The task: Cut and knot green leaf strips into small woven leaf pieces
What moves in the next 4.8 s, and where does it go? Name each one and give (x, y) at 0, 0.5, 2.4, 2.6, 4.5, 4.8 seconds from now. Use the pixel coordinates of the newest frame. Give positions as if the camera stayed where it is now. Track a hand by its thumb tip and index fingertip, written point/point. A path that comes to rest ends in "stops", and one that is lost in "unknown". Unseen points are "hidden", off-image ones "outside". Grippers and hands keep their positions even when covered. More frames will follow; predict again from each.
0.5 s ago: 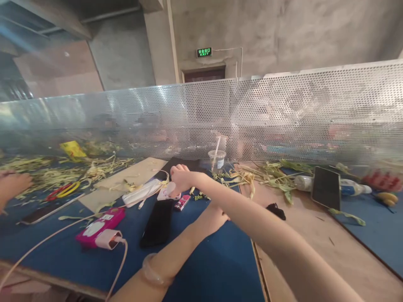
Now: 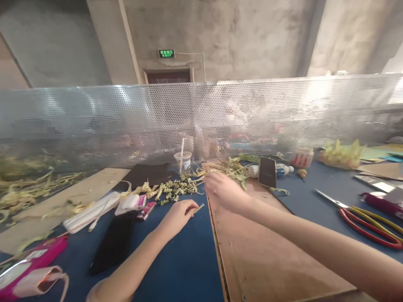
curled pale leaf scrap: (280, 191) (277, 183) (267, 196) (259, 193) (245, 199) (245, 199)
right hand: (207, 191)/(202, 185) (284, 186)/(283, 190) (302, 205)/(294, 207) (280, 196)/(266, 194) outside/(362, 289) (271, 235)/(261, 214)

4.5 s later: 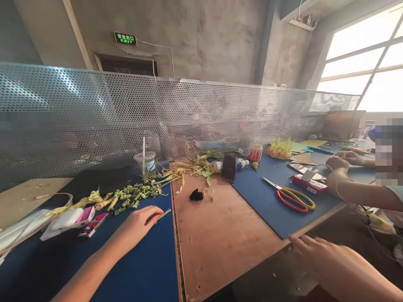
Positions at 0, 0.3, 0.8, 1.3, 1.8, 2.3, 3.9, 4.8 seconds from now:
crumpled black piece: (196, 195) (196, 195) (196, 195) (196, 195) (194, 194) (190, 170) (190, 174) (190, 174)
right hand: (294, 255)/(285, 248) (226, 223)/(220, 206) unknown

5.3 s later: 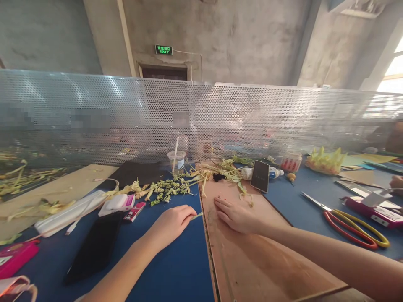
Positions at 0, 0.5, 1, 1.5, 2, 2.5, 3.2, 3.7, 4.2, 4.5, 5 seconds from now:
right hand: (219, 211)/(212, 202) (207, 195)/(204, 190) (225, 206)/(219, 197) (260, 237)/(246, 229) (251, 237)/(240, 217) outside (319, 298)/(296, 261) (298, 280)/(285, 243) outside/(331, 280) (244, 276)/(230, 235) outside/(305, 271)

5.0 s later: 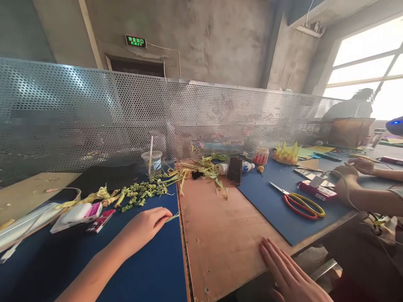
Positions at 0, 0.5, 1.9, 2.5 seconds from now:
short green leaf strip: (173, 217) (173, 216) (177, 219) (186, 204)
curled pale leaf scrap: (222, 192) (222, 192) (193, 190) (202, 210)
left hand: (168, 217)/(173, 221) (167, 217)/(173, 219) (179, 211)/(180, 212) (190, 198)/(189, 195)
right hand: (273, 285)/(265, 249) (282, 244)/(275, 241) (190, 197)/(193, 203) (213, 173)/(213, 171)

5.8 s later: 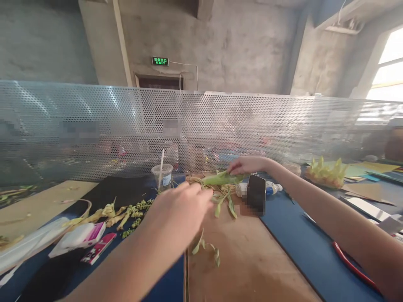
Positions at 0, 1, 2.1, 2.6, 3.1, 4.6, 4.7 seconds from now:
broad green leaf: (220, 179) (201, 224) (200, 218) (193, 214) (199, 219) (188, 210) (187, 211)
red and yellow scissors: (340, 250) (340, 250) (340, 250) (340, 250) hidden (217, 227) (219, 223)
right hand: (232, 174)/(227, 176) (204, 220)/(206, 202) (208, 214)/(205, 211) (202, 233)/(198, 211) unknown

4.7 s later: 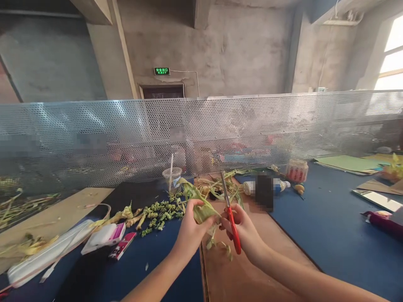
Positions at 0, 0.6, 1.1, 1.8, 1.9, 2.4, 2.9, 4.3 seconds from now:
broad green leaf: (201, 207) (201, 200) (179, 179) (189, 188) (189, 188) (192, 190) (193, 188) (203, 216)
red and yellow scissors: (230, 217) (233, 212) (223, 231) (224, 236) (224, 236) (224, 237) (226, 236) (250, 223)
left hand: (214, 216)/(207, 207) (208, 218)/(211, 200) (186, 197)/(191, 177) (195, 209)/(201, 186) (195, 209)/(202, 187) (197, 212)/(202, 190) (197, 212)/(202, 189) (201, 232)/(206, 221)
right hand: (220, 221)/(227, 215) (224, 214)/(230, 217) (215, 240)/(228, 237) (218, 240)/(227, 240) (218, 240)/(228, 241) (217, 241)/(228, 246) (217, 236)/(230, 242) (216, 225)/(222, 231)

